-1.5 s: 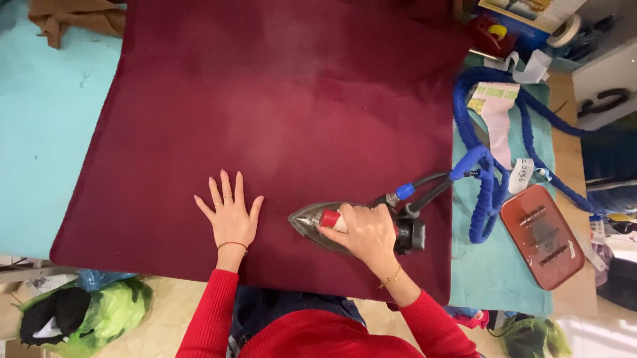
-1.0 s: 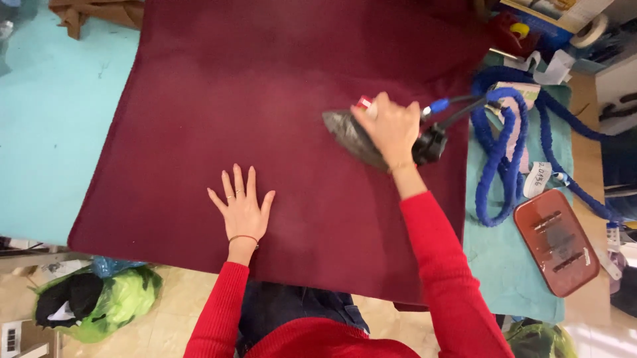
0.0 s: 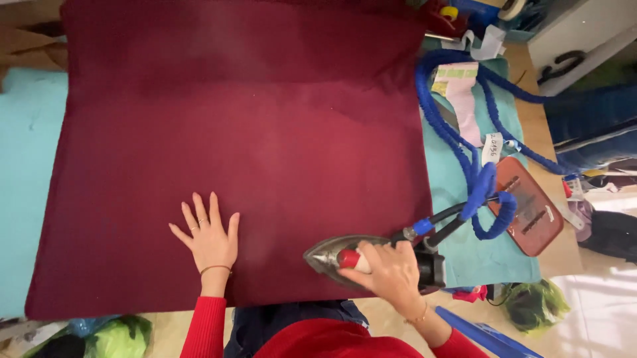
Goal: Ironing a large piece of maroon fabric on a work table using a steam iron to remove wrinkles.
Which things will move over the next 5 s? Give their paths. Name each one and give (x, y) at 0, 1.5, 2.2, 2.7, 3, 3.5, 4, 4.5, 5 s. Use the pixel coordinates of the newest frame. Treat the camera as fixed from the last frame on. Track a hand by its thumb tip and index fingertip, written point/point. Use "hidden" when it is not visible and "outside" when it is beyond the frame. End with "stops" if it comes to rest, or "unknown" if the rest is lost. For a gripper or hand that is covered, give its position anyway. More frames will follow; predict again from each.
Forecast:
steam iron with red and white handle: (373, 264) (385, 248) (341, 147) (313, 244) (299, 199) (308, 131) (309, 131) (308, 133) (287, 168)
left hand: (237, 215)/(212, 194) (247, 215)/(225, 191) (244, 214)/(214, 193) (144, 230)/(112, 214) (144, 230)/(110, 213) (138, 257)/(118, 230) (165, 218)/(139, 193) (163, 213)/(141, 188) (162, 211)/(142, 187)
right hand: (338, 269)/(365, 251) (353, 253)/(376, 233) (304, 125)/(335, 122) (280, 242)/(303, 227) (262, 189)/(294, 184) (275, 101)/(306, 103) (276, 105)/(309, 101) (275, 105)/(306, 101) (255, 146)/(286, 144)

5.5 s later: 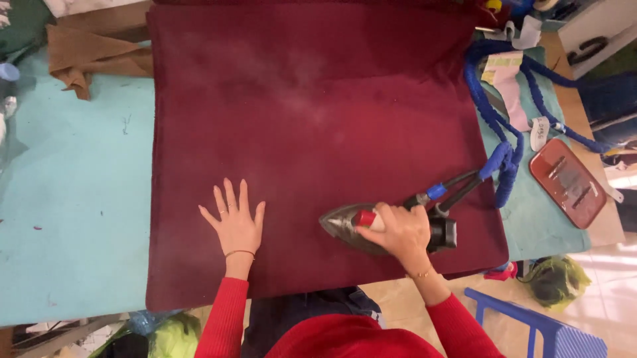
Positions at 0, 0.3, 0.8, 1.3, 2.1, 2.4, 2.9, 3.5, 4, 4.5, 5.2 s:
steam iron with red and white handle: (387, 228) (388, 157) (386, 131) (416, 241) (436, 134) (436, 135) (436, 134) (435, 135) (434, 134) (438, 147) (470, 192)
left hand: (262, 202)/(243, 181) (263, 202)/(244, 182) (261, 203)/(242, 182) (265, 204)/(243, 182) (273, 198)/(243, 181) (273, 198)/(243, 181) (254, 218)/(232, 196) (304, 203)/(283, 180) (306, 199)/(286, 176) (305, 199)/(286, 176) (314, 193)/(287, 173)
right hand: (357, 227)/(380, 211) (359, 143)/(385, 136) (346, 114)/(377, 108) (383, 239)/(410, 231) (411, 112)/(438, 112) (411, 113)/(437, 111) (412, 112)/(439, 110) (411, 113)/(438, 109) (410, 112)/(436, 109) (409, 132)/(438, 127) (443, 199)/(465, 185)

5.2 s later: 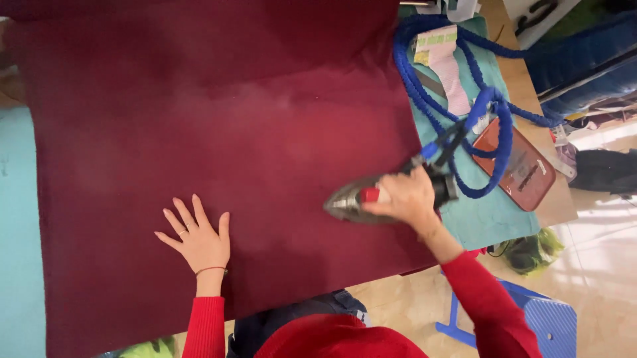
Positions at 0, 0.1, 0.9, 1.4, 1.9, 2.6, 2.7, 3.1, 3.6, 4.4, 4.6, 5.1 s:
steam iron with red and white handle: (389, 197) (391, 170) (388, 129) (389, 129) (390, 129) (387, 150) (381, 171) (358, 204) (332, 132) stops
right hand: (361, 208)/(385, 189) (364, 173)/(390, 159) (359, 120)/(382, 107) (359, 119)/(382, 108) (360, 119)/(382, 108) (353, 140)/(381, 129) (347, 169)/(374, 156) (323, 216)/(345, 195) (290, 117)/(323, 111) stops

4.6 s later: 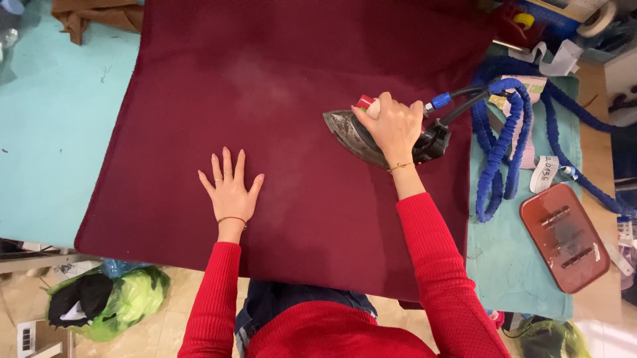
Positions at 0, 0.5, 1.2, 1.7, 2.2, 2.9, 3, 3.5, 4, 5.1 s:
steam iron with red and white handle: (385, 133) (384, 135) (356, 220) (355, 229) (375, 134) (329, 209) (333, 191) (340, 147) (340, 147) (349, 128)
left hand: (263, 176)/(242, 153) (262, 176)/(241, 153) (256, 199)/(251, 171) (218, 199)/(205, 174) stops
right hand: (354, 107)/(382, 109) (352, 108)/(382, 110) (318, 216)/(351, 205) (319, 223)/(350, 214) (349, 93)/(378, 107) (294, 198)/(325, 193) (299, 174)/(329, 172) (307, 117)/(339, 122) (308, 119)/(339, 121) (316, 100)/(348, 99)

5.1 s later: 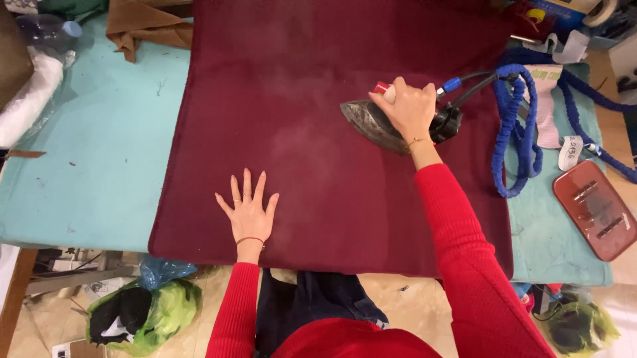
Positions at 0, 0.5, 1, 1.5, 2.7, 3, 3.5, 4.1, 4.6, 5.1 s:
steam iron with red and white handle: (400, 120) (391, 182) (438, 247) (480, 152) (493, 194) (489, 144) (486, 205) (482, 168) (479, 157) (481, 157)
left hand: (277, 194)/(264, 173) (276, 193)/(259, 171) (279, 193)/(260, 170) (285, 188)/(259, 170) (378, 198)/(356, 175) (378, 202)/(357, 177) (323, 210)/(299, 190) stops
right hand: (368, 96)/(398, 93) (356, 173)/(385, 165) (405, 242)/(432, 230) (454, 138)/(479, 128) (467, 200)/(485, 182) (459, 128)/(488, 125) (454, 212)/(480, 192) (449, 158)/(481, 151) (447, 141)/(474, 135) (448, 142)/(473, 134)

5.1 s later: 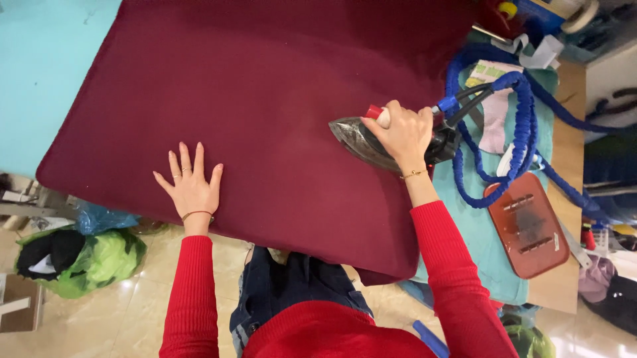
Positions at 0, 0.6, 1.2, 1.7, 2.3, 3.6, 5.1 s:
steam iron with red and white handle: (393, 139) (379, 203) (354, 116) (352, 112) (336, 141) (361, 103) (563, 251)
left hand: (221, 165)/(200, 145) (231, 163)/(199, 145) (242, 169)/(218, 145) (249, 176)/(229, 146) (243, 169)/(228, 143) stops
right hand: (362, 118)/(389, 114) (344, 194)/(371, 184) (320, 86)/(350, 90) (322, 76)/(351, 80) (305, 119)/(336, 118) (335, 66)/(364, 72) (581, 248)/(574, 244)

